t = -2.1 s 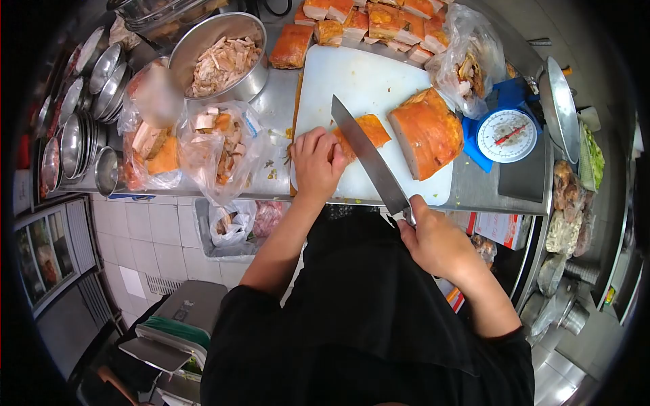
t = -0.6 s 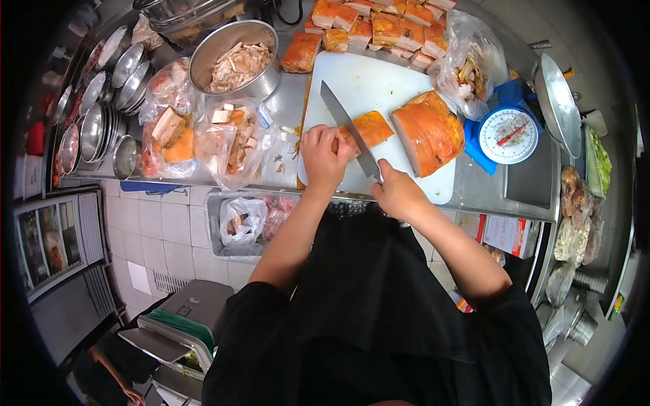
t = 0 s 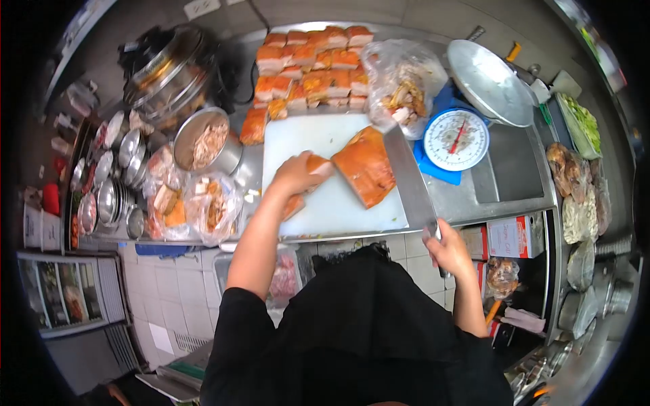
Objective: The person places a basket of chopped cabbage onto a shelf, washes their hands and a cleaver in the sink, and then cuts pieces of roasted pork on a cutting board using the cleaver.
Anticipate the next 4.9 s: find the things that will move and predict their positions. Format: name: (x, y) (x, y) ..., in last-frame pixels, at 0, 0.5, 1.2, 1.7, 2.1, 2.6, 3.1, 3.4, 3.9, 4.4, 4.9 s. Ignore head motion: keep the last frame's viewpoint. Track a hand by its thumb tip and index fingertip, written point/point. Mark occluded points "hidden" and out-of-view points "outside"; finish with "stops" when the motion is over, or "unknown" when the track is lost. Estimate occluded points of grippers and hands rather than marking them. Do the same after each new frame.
steel cleaver: (410, 181) (447, 200) (464, 208) (460, 205) (447, 194) (431, 194) (440, 202) (437, 196) (428, 183) (445, 200) (453, 207)
rectangular roast pork piece: (318, 167) (505, 75) (492, 85) (484, 83) (400, 14) (337, 45) (342, 43) (337, 53) stops
left hand: (327, 173)/(311, 153) (508, 81)/(502, 55) (499, 76)/(489, 56) (494, 90)/(484, 66) (415, 15)/(393, 2) (349, 52)/(337, 40) (354, 43)/(348, 37) (351, 55)/(348, 54) (282, 179)/(276, 176) (398, 107)/(397, 104) (395, 115)/(396, 104)
right hand: (427, 237)/(427, 227) (464, 249)/(464, 239) (480, 251)/(479, 244) (477, 249)/(475, 242) (466, 239)/(466, 235) (444, 243)/(448, 242) (448, 251)/(451, 250) (449, 245)/(452, 242) (454, 227)/(453, 222) (465, 245)/(467, 242) (465, 254)/(467, 252)

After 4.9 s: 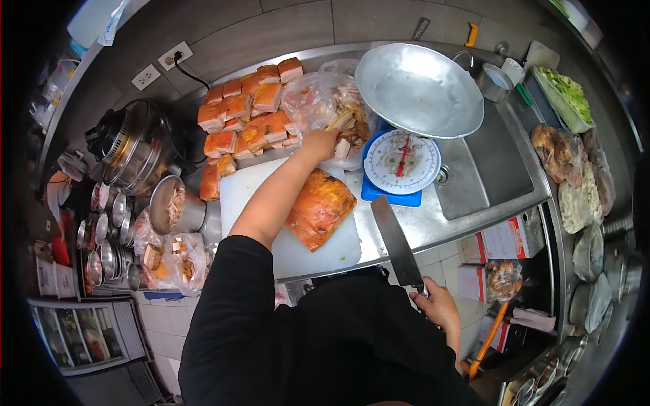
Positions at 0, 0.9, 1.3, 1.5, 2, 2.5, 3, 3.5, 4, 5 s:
steel cleaver: (397, 243) (396, 242) (393, 240) (397, 239) (395, 239) (390, 241) (393, 239) (391, 240) (399, 247) (381, 237)
left hand: (333, 149)/(333, 135) (330, 118)/(329, 115) (330, 143)/(330, 135) (314, 131)/(313, 127) (329, 138)/(332, 137) (322, 148)/(321, 149) (309, 134)/(314, 128) (319, 138)/(315, 135) (318, 125)/(312, 128) (306, 137)/(312, 126)
right hand: (412, 293)/(419, 288) (410, 291)/(417, 288) (408, 287)/(414, 285) (411, 286)/(417, 284) (410, 285)/(416, 283) (405, 287)/(411, 284) (408, 284)/(414, 281) (408, 287)/(412, 283) (413, 293)/(418, 288) (410, 280)/(415, 273)

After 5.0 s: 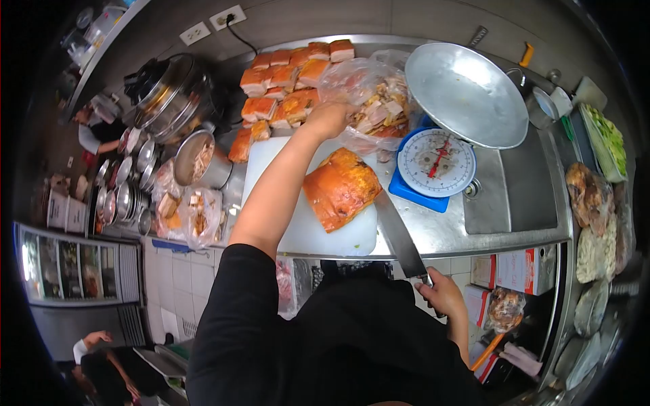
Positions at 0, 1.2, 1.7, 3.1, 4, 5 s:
steel cleaver: (399, 233) (309, 221) (312, 220) (249, 197) (263, 213) (334, 218)
square roast pork piece: hidden (268, 221) (270, 218) (281, 217) (277, 220) (250, 218)
left hand: (346, 117)/(354, 107) (260, 214)/(250, 210) (255, 204)/(249, 203) (264, 208)/(262, 204) (265, 208)/(262, 203) (225, 209)/(243, 203)
right hand: (418, 283)/(424, 278) (326, 263)/(335, 257) (333, 259)/(342, 254) (261, 225)/(273, 221) (279, 247)/(288, 239) (342, 270)/(346, 266)

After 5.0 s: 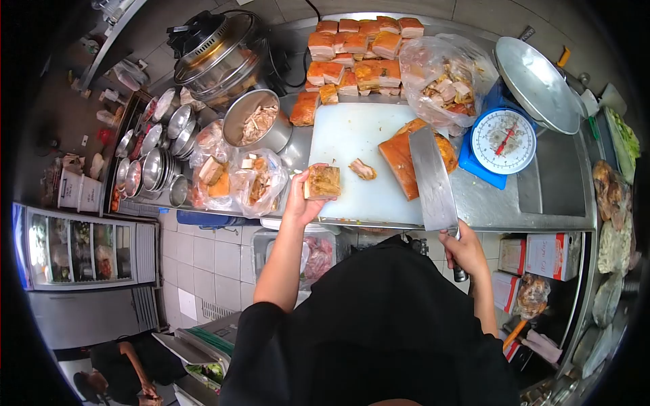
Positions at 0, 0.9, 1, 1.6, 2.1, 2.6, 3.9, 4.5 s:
steel cleaver: (434, 181) (439, 185) (448, 187) (458, 189) (474, 186) (460, 195) (494, 199) (456, 176)
square roast pork piece: (323, 183) (315, 128) (323, 132) stops
left hand: (304, 168)/(325, 163) (342, 135)/(337, 114) (361, 145)/(358, 127) (342, 85)/(320, 79) (333, 96)/(333, 82) (330, 109)/(322, 94) (456, 153)/(451, 151) (358, 134)/(360, 132)
right hand: (441, 233)/(443, 230) (446, 237)/(448, 235) (451, 239)/(453, 236) (461, 241)/(462, 240) (475, 239)/(476, 235) (462, 249)/(463, 246) (490, 249)/(492, 246) (463, 227)/(466, 228)

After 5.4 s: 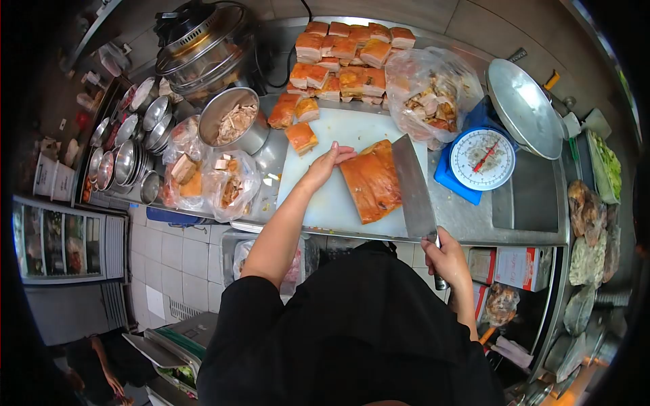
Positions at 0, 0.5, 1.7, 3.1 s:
steel cleaver: (414, 189) (390, 176) (383, 178) (376, 165)
left hand: (335, 139)/(352, 148) (344, 146)/(356, 152) (355, 157)/(362, 156) (365, 185)/(359, 170)
right hand: (425, 239)/(426, 241) (408, 222)/(417, 220) (402, 222)/(411, 218) (391, 202)/(400, 198)

